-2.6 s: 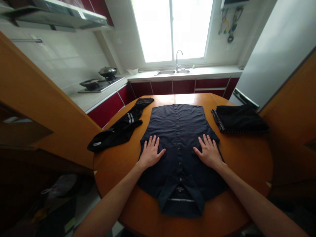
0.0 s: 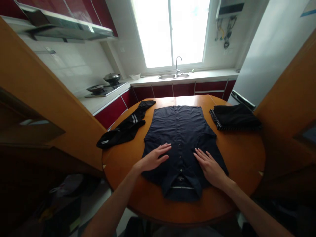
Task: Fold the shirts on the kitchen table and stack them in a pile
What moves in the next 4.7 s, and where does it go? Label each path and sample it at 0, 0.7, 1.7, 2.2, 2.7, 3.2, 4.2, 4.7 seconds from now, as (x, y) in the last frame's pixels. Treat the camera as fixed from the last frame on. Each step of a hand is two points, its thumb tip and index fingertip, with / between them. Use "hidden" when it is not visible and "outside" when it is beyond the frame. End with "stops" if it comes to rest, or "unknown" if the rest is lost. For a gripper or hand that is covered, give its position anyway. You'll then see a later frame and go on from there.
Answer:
left hand: (167, 157)/(171, 147) (169, 190)/(175, 181) (181, 180)/(184, 162) (169, 178)/(172, 160) (162, 178)/(168, 163) (181, 182)/(184, 164) (165, 172)/(176, 166) (160, 183)/(176, 176)
right hand: (202, 163)/(192, 154) (198, 188)/(192, 184) (187, 173)/(180, 160) (193, 181)/(190, 161) (202, 179)/(200, 160) (186, 178)/(180, 161) (201, 172)/(187, 165) (208, 182)/(192, 177)

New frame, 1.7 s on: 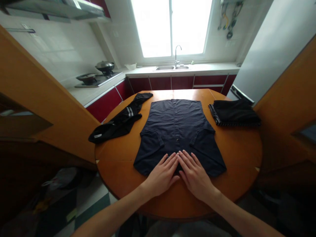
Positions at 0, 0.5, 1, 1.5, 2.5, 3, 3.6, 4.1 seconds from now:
left hand: (179, 175)/(182, 158) (166, 174)/(169, 156) (159, 174)/(165, 160) (178, 178)/(182, 160) (161, 168)/(174, 161) (157, 179)/(174, 172) (166, 156)/(164, 158) (167, 135)/(161, 136)
right hand: (185, 169)/(178, 156) (191, 176)/(188, 157) (200, 175)/(199, 157) (183, 174)/(178, 157) (199, 168)/(185, 161) (206, 178)/(190, 173) (199, 155)/(199, 155) (189, 135)/(191, 135)

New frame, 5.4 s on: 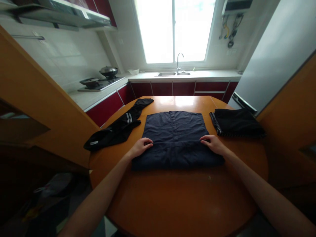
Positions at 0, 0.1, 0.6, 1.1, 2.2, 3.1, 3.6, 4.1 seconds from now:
navy button-up shirt: (177, 141) (177, 141) (177, 141) (175, 136) (175, 133) (175, 133) (177, 148) (177, 148)
left hand: (154, 144)/(152, 144) (154, 144)/(152, 145) (152, 141)/(151, 144) (152, 130)/(152, 132) (170, 143)/(171, 134) (138, 173)/(150, 166) (188, 139)/(190, 136) (192, 134)/(191, 139)
right hand: (201, 140)/(200, 140) (201, 141)/(201, 142) (200, 142)/(200, 145) (192, 128)/(195, 131) (177, 141)/(176, 132) (220, 167)/(209, 163) (200, 137)/(197, 135) (199, 132)/(199, 137)

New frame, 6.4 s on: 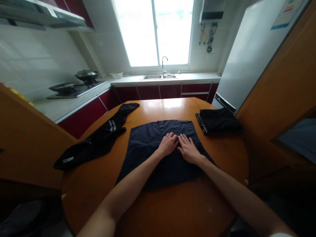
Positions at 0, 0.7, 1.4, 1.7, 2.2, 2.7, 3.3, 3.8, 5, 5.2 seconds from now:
left hand: (178, 142)/(178, 139) (147, 146)/(148, 145) (138, 146)/(140, 149) (139, 152)/(142, 149) (138, 147)/(134, 149) (160, 162)/(161, 149) (150, 153)/(148, 144) (142, 147)/(143, 148) (150, 157)/(146, 146) (137, 156)/(134, 147)
right hand: (179, 146)/(178, 136) (187, 146)/(191, 138) (187, 146)/(191, 138) (187, 146)/(191, 138) (187, 146)/(191, 138) (188, 146)/(192, 138) (177, 151)/(175, 141) (175, 154)/(174, 143) (183, 150)/(185, 140) (191, 144)/(194, 137)

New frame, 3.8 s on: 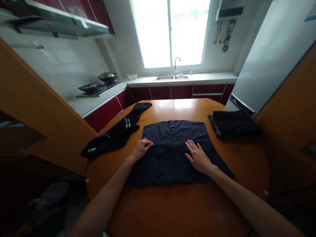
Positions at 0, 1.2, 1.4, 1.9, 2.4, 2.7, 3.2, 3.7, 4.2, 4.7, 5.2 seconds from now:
left hand: (153, 144)/(154, 145) (161, 154)/(157, 143) (148, 151)/(146, 143) (142, 133)/(141, 130) (151, 127)/(147, 124) (157, 147)/(161, 137) (133, 182)/(143, 172) (127, 189)/(137, 183) (129, 153)/(131, 154) (143, 139)/(142, 141) (175, 150)/(176, 141)
right hand: (186, 154)/(185, 142) (193, 150)/(195, 140) (202, 145)/(206, 138) (209, 130)/(206, 127) (194, 118)/(197, 118) (196, 145)/(192, 138) (226, 172)/(214, 165) (236, 182)/(225, 178) (224, 138)/(222, 138) (202, 130)/(202, 130) (178, 146)/(176, 138)

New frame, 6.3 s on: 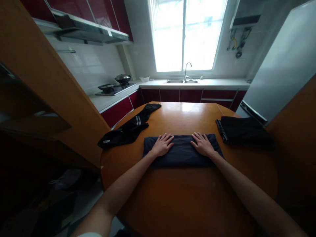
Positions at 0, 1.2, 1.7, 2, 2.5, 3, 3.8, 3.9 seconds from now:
navy button-up shirt: (182, 151) (182, 151) (181, 150) (183, 154) (186, 156) (182, 154) stops
left hand: (173, 144)/(173, 137) (154, 166)/(156, 152) (147, 163)/(161, 159) (148, 162)/(156, 159) (153, 138)/(152, 137) (185, 150)/(188, 142) (158, 151)/(157, 143) (169, 163)/(172, 152)
right hand: (191, 143)/(192, 136) (215, 163)/(212, 150) (224, 161)/(213, 156) (226, 164)/(218, 159) (221, 137)/(219, 137) (188, 149)/(185, 140) (204, 153)/(205, 144) (195, 163)/(193, 151)

